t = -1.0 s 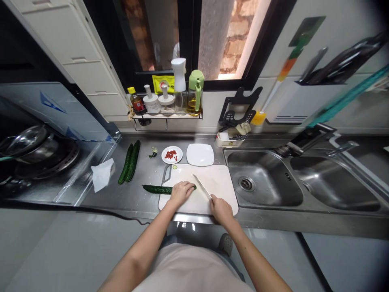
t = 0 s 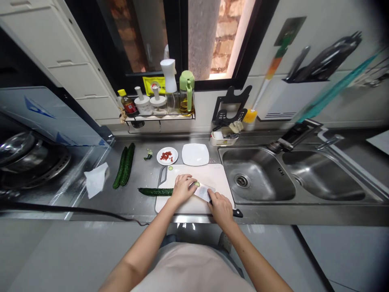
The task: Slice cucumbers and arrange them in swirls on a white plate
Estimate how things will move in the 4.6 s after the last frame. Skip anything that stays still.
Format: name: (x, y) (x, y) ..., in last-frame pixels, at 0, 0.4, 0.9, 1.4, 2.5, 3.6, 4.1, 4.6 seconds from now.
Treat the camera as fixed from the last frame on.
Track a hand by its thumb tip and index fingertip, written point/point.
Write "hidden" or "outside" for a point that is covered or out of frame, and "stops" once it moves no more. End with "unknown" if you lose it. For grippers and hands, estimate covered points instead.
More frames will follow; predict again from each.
kitchen knife with black handle: (208, 195) (208, 197) (210, 194) (208, 192) (208, 193) (208, 187) (200, 187) (196, 189)
thin cucumber slice: (198, 184) (198, 187) (187, 180) (169, 169) (171, 168) stops
left hand: (197, 185)/(197, 182) (198, 187)/(199, 186) (186, 179)/(185, 180) (170, 169)/(169, 169) (171, 168)/(172, 168) (185, 187)/(186, 186) (189, 188)/(191, 187) (189, 188)/(191, 186)
right hand: (210, 202)/(209, 191) (211, 204)/(210, 193) (215, 202)/(215, 194) (213, 198)/(213, 194) (213, 198)/(213, 194) (212, 194)/(213, 196) (204, 194)/(204, 194) (201, 195)/(201, 196)

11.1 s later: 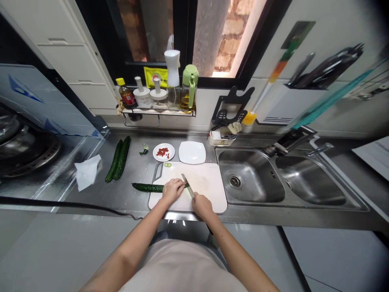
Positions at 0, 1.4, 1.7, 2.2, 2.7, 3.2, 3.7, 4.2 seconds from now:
kitchen knife with black handle: (190, 191) (189, 188) (192, 191) (193, 188) (196, 189) (198, 191) (197, 193) (201, 193)
thin cucumber slice: hidden (188, 185) (188, 185) (191, 184) (189, 181) (187, 180) (185, 183) (178, 175)
left hand: (184, 185)/(186, 184) (184, 185)/(186, 184) (184, 185)/(186, 184) (184, 186)/(186, 184) (173, 176)/(174, 173) (184, 179)/(185, 177) (186, 183)/(186, 181) (176, 175)/(176, 175)
right hand: (195, 198)/(194, 198) (194, 194)/(193, 193) (197, 198)/(196, 199) (197, 196)/(197, 196) (202, 196)/(200, 191) (202, 198)/(202, 187) (201, 200)/(201, 189) (208, 201)/(207, 191)

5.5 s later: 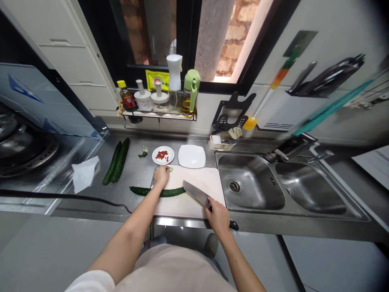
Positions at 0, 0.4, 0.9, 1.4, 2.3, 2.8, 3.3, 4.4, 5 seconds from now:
kitchen knife with black handle: (203, 199) (204, 199) (203, 198) (203, 197) (200, 193) (192, 193) (190, 194) (191, 197) (190, 198)
left hand: (168, 169)/(169, 169) (168, 168)/(169, 168) (169, 169)/(169, 168) (168, 168)/(168, 167) (180, 189)/(180, 188) (182, 190)/(184, 189) stops
right hand: (209, 208)/(209, 198) (209, 208)/(209, 199) (209, 206)/(208, 198) (209, 205)/(209, 197) (203, 199)/(202, 197) (196, 199)/(196, 199) (195, 200)/(194, 200) (197, 206)/(195, 207) (196, 206)/(195, 207)

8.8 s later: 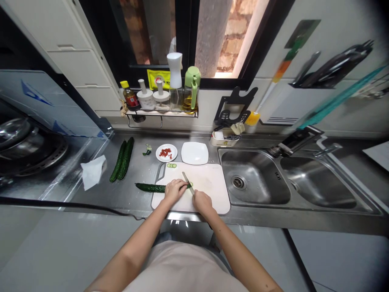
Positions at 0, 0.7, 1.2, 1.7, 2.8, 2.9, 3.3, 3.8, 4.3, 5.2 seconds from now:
kitchen knife with black handle: (191, 187) (196, 198) (197, 199) (197, 199) (193, 190) (191, 189) (191, 189) (205, 194) (208, 192) (208, 192)
thin cucumber slice: (191, 184) (191, 184) (191, 184) (191, 184) (191, 184) (191, 184) (191, 184) (191, 184) (191, 184) (182, 172)
left hand: (186, 186)/(188, 184) (186, 186)/(188, 185) (186, 185)/(188, 184) (186, 185)/(188, 185) (186, 185)/(188, 185) (186, 185)/(188, 185) (186, 186)/(188, 185) (186, 185)/(187, 184) (191, 185)/(190, 183) (184, 173)/(183, 173)
right hand: (196, 195)/(195, 196) (202, 208)/(200, 208) (204, 210)/(202, 211) (203, 208)/(201, 208) (198, 198)/(197, 199) (197, 197)/(196, 197) (197, 197)/(195, 197) (208, 201)/(209, 203) (211, 200)/(212, 202) (211, 200)/(211, 201)

